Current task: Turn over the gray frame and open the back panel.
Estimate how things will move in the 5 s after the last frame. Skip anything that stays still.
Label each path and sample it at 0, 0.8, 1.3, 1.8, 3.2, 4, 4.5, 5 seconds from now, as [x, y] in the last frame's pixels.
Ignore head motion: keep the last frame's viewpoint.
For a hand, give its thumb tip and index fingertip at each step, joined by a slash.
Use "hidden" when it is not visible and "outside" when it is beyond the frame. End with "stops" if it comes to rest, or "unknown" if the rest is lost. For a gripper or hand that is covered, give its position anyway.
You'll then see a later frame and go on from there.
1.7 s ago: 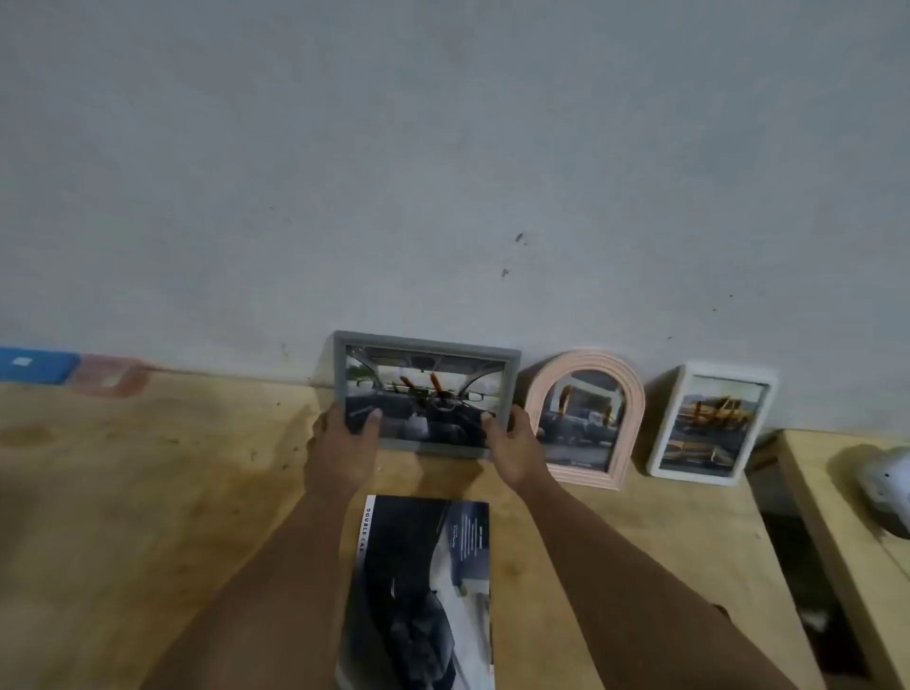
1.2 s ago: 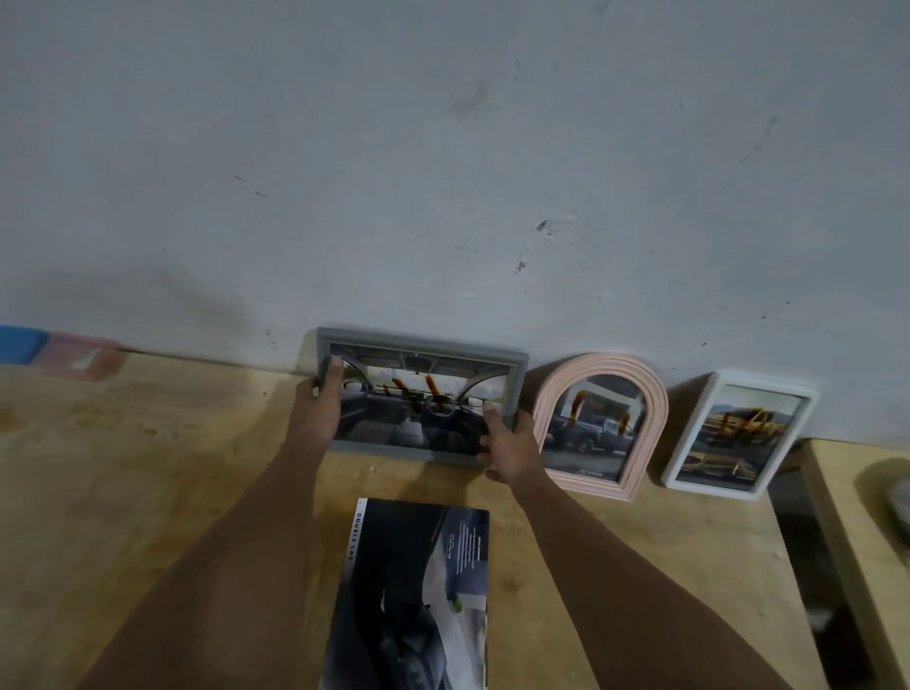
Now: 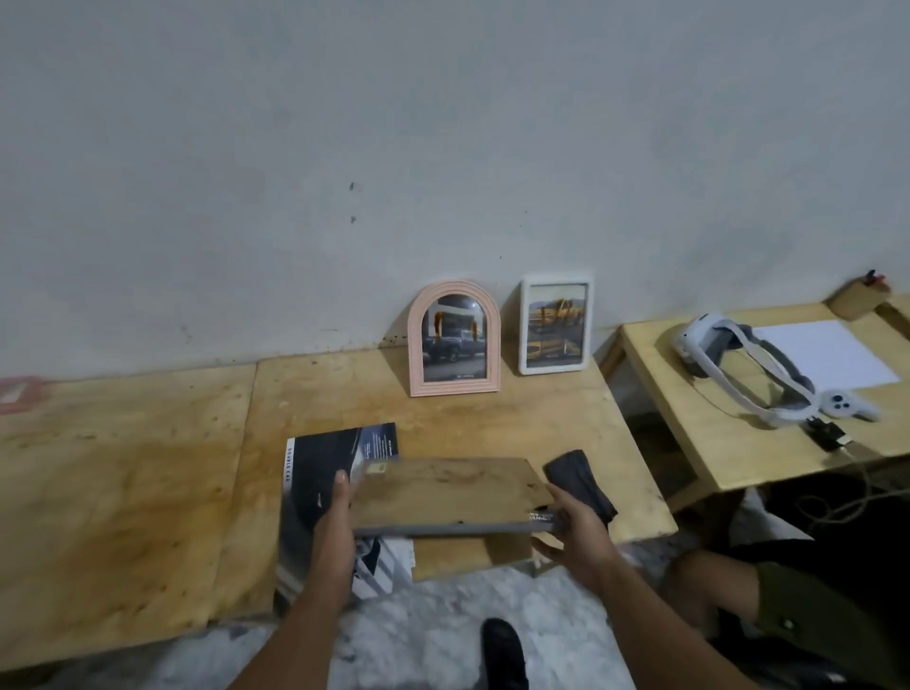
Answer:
gray picture frame: [448, 512] [484, 484] [487, 484] [487, 486] [488, 484] [495, 488] stops
brown back panel: [448, 492] [482, 487] [485, 487] [485, 488] [486, 486] [491, 484] [498, 470] [379, 467]
left hand: [342, 472]/[374, 492] [407, 459]/[411, 487] [447, 470]/[424, 474] [456, 478]/[433, 474] [466, 480]/[434, 476] [467, 474]/[442, 477] [438, 463]/[445, 475] [307, 466]/[314, 480]
right hand: [551, 509]/[534, 500] [566, 468]/[565, 478] [567, 480]/[571, 492] [571, 473]/[577, 479] [573, 487]/[578, 488] [586, 482]/[581, 479] [594, 451]/[581, 444] [468, 444]/[458, 429]

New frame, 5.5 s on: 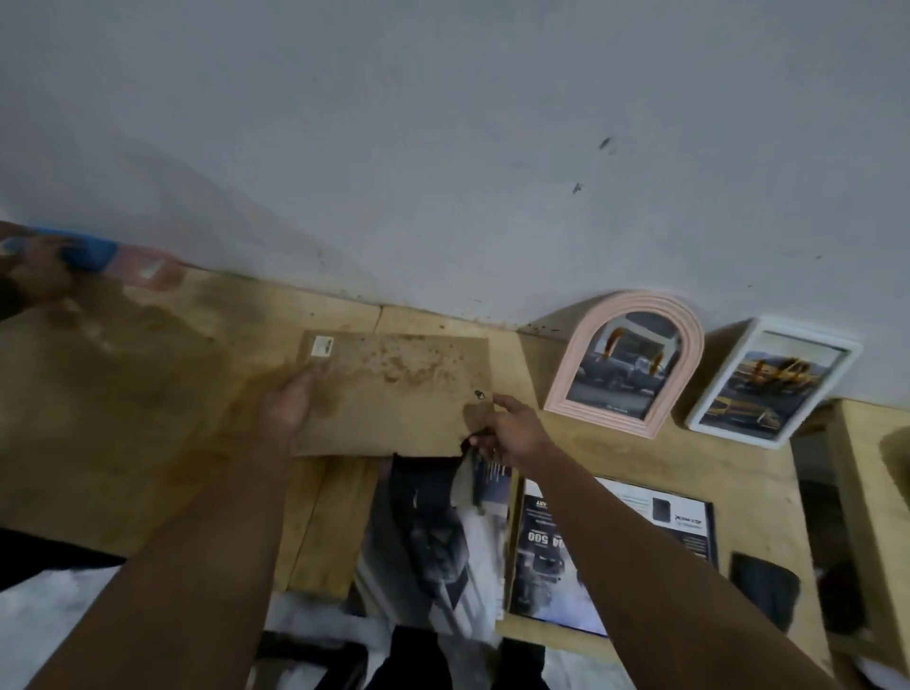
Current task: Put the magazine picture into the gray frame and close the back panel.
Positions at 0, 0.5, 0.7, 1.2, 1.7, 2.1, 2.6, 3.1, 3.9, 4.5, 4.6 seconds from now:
brown back panel: [394, 394] [372, 365] stops
purple car advert page with white strip: [614, 559] [614, 559] [614, 559] [614, 559] [614, 559] [608, 552] [608, 552] [608, 551] [617, 558] [603, 488] [548, 484]
left hand: [317, 362]/[309, 381] [311, 343]/[308, 336] [361, 422]/[359, 412] [400, 529]/[390, 489] [552, 562]/[538, 548] [576, 601]/[564, 575] [573, 600]/[558, 564] [572, 600]/[557, 563] [579, 604]/[561, 565] [519, 512]/[528, 538] [479, 513]/[498, 541]
right hand: [483, 424]/[488, 402] [466, 405]/[474, 382] [467, 464]/[488, 419] [495, 509]/[506, 456] [665, 573]/[703, 546] [685, 583]/[712, 555] [702, 580]/[719, 550] [692, 588]/[715, 554] [707, 587]/[718, 575] [651, 489]/[603, 458] [596, 467]/[552, 439]

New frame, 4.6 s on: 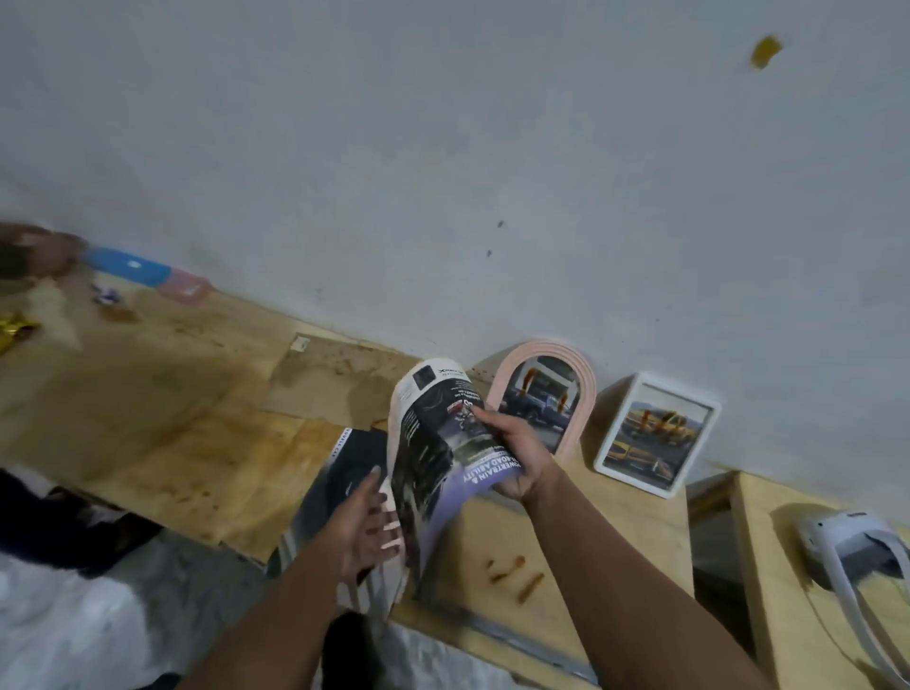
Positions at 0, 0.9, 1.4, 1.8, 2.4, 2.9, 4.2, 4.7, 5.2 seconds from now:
purple car advert page with white strip: [441, 452] [227, 465] [242, 455] [270, 428] [269, 438] stops
Hilux truck magazine picture: [337, 505] [337, 505] [337, 505] [351, 515] [352, 522] [368, 518] [516, 572] [515, 571] [500, 587]
left hand: [386, 472]/[399, 505] [158, 516]/[165, 517] [198, 503]/[149, 503] [268, 495]/[247, 458] [272, 513]/[233, 487] [304, 486]/[302, 503] [472, 565]/[457, 559] [468, 578]/[453, 560] [433, 533]/[423, 525]
right hand: [461, 418]/[445, 414] [273, 406]/[259, 389] [304, 409]/[314, 380] [384, 470]/[412, 436] [387, 480]/[408, 441] [423, 459]/[432, 460] [589, 621]/[598, 613] [577, 634]/[596, 607] [544, 546]/[558, 534]

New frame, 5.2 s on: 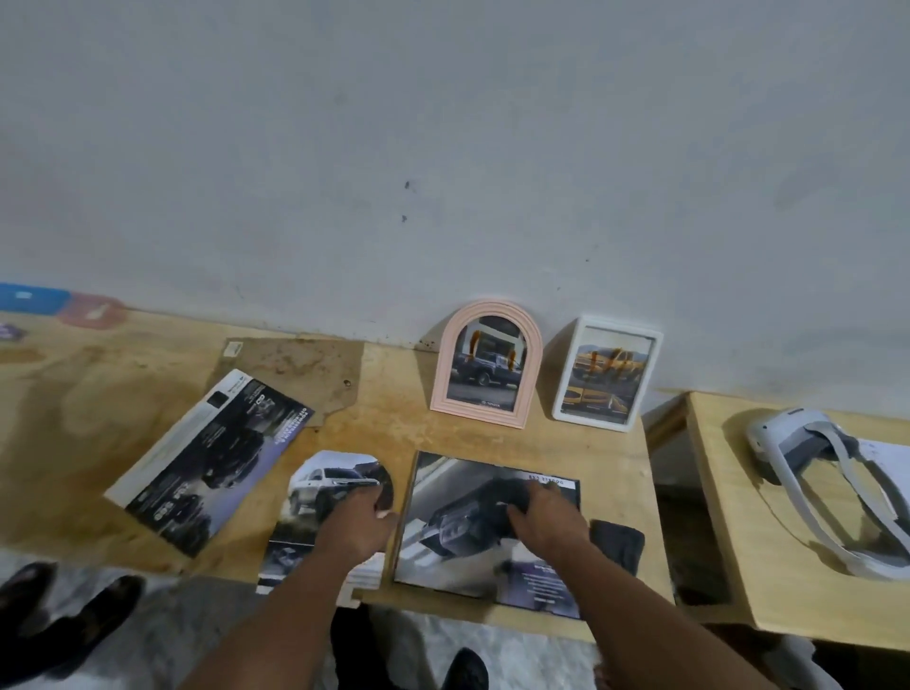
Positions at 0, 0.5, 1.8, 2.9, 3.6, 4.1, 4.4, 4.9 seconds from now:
brown back panel: [291, 376] [291, 376] [294, 369] [425, 367] [500, 531] [493, 535] stops
purple car advert page with white strip: [210, 461] [212, 449] [272, 500] [296, 495] [266, 504] stops
left hand: [398, 516]/[388, 509] [251, 413]/[241, 422] [221, 422]/[211, 418] [317, 404]/[309, 396] [428, 538]/[427, 542] [421, 552]/[414, 548] [416, 548]/[400, 524] [421, 555]/[409, 521]
right hand: [509, 504]/[522, 489] [362, 402]/[381, 394] [354, 366]/[356, 360] [499, 390]/[509, 370] [577, 555]/[590, 525] [580, 557]/[582, 543] [575, 551]/[585, 529] [574, 557]/[582, 519]

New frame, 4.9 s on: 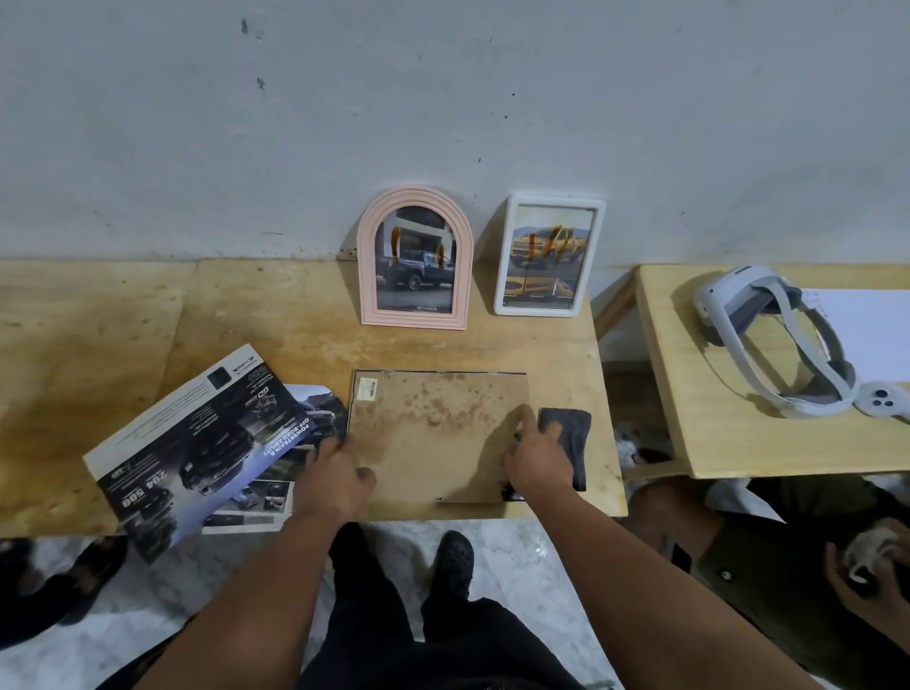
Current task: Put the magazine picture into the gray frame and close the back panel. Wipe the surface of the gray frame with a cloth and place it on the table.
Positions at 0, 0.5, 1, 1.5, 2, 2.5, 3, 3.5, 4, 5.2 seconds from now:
gray picture frame: [438, 437] [438, 437] [438, 437] [438, 437] [438, 437] [438, 437] [438, 437] [438, 437] [434, 422] [434, 395]
left hand: [365, 471]/[351, 440] [387, 483]/[371, 415] [391, 492]/[375, 407] [387, 483]/[377, 407] [392, 473]/[386, 400] [419, 459]/[393, 387] [417, 460]/[392, 388] [372, 483]/[355, 437] [374, 463]/[362, 423] [324, 377]/[333, 377]
right hand: [521, 446]/[528, 410] [479, 489]/[503, 413] [488, 483]/[501, 402] [493, 482]/[498, 405] [478, 456]/[482, 398] [443, 457]/[461, 381] [443, 457]/[461, 379] [457, 467]/[477, 412] [490, 441]/[501, 411] [534, 382]/[528, 390]

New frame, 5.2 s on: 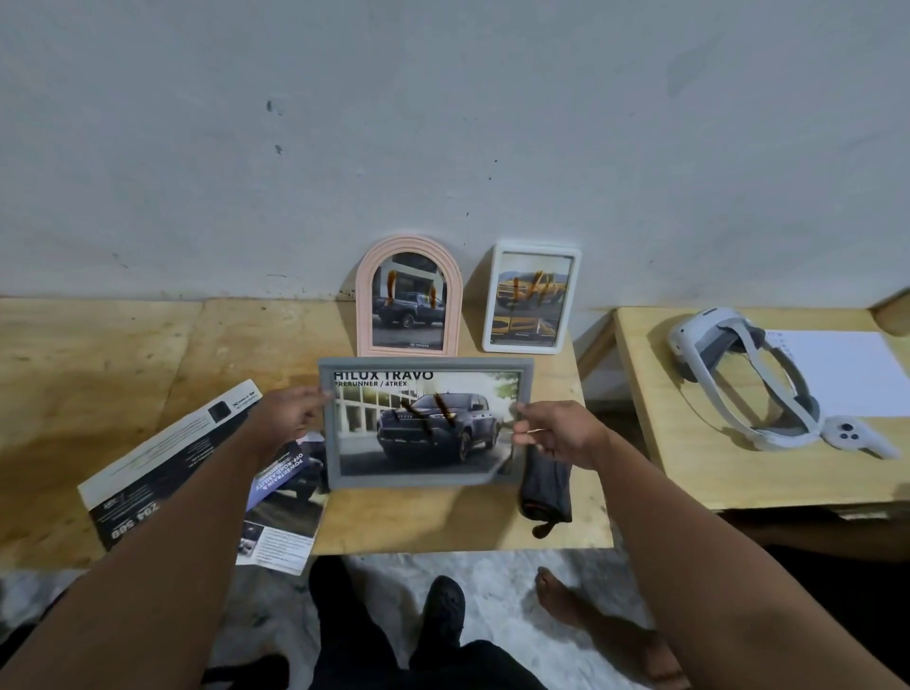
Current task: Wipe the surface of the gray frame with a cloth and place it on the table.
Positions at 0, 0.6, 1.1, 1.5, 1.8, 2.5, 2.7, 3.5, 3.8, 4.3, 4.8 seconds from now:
gray picture frame: [425, 423] [419, 446] [433, 446] [444, 448] [448, 448] [444, 451] stops
Hilux truck magazine picture: [425, 423] [420, 446] [434, 446] [444, 448] [443, 437] [444, 451] stops
dark folded cloth: [546, 487] [547, 481] [562, 451] [533, 458] [479, 462] [474, 489] [470, 483] [417, 444] [396, 490] [392, 471] [393, 443]
left hand: [322, 405]/[330, 404] [336, 415]/[340, 415] [372, 423]/[378, 425] [391, 435]/[371, 420] [460, 447]/[459, 451] [397, 487]/[390, 465] [388, 487]/[368, 436] [392, 508]/[367, 440] stops
right hand: [520, 410]/[514, 418] [533, 460]/[575, 458] [557, 442]/[560, 448] [536, 437]/[520, 446] [481, 460]/[469, 451] [457, 485]/[459, 488] [453, 478]/[446, 481] [412, 438]/[416, 442] [398, 492]/[400, 498] [392, 466]/[391, 452] [399, 452]/[390, 432]

